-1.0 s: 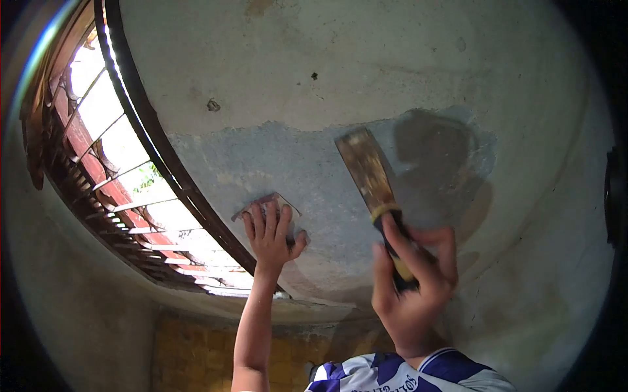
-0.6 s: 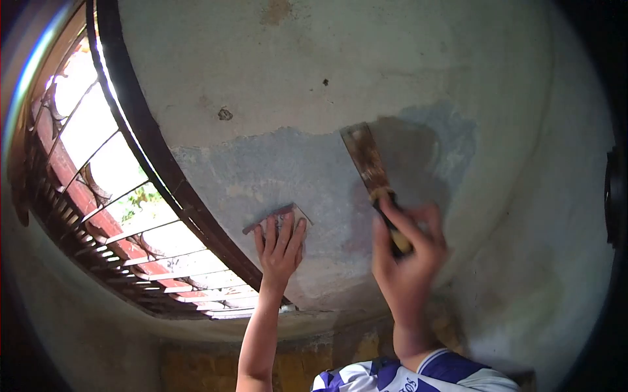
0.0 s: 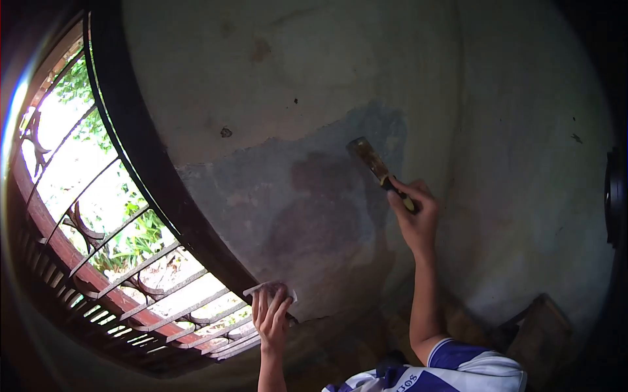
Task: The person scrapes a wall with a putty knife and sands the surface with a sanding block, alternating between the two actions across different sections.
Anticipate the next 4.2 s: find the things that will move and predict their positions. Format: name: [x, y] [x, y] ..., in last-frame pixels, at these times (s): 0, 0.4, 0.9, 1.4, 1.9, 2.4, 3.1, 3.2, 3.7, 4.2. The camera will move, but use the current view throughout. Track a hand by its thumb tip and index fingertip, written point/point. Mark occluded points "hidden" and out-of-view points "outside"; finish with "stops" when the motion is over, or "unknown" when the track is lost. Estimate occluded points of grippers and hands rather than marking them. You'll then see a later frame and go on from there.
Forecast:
putty knife with black and yellow handle: [383, 174] [368, 152] [377, 152] [385, 154] [371, 159] [361, 155] [364, 173] [346, 154] [342, 166] [402, 306]
flat sanding block: [270, 293] [269, 281] [266, 224] [264, 229] [265, 228] [266, 225] [266, 224] [266, 223] [267, 222] [298, 290]
left hand: [283, 303]/[288, 298] [283, 298]/[287, 290] [285, 241]/[288, 228] [283, 238]/[289, 227] [283, 236]/[289, 226] [287, 238]/[291, 226] [282, 239]/[289, 223] [284, 241]/[291, 225] [278, 237]/[288, 220] [304, 306]/[314, 294]
right hand: [387, 193]/[388, 180] [380, 167]/[380, 153] [388, 170]/[389, 154] [396, 169]/[395, 155] [383, 175]/[381, 160] [370, 172]/[371, 158] [369, 187]/[368, 173] [357, 173]/[357, 160] [349, 181]/[350, 165] [398, 312]/[400, 300]

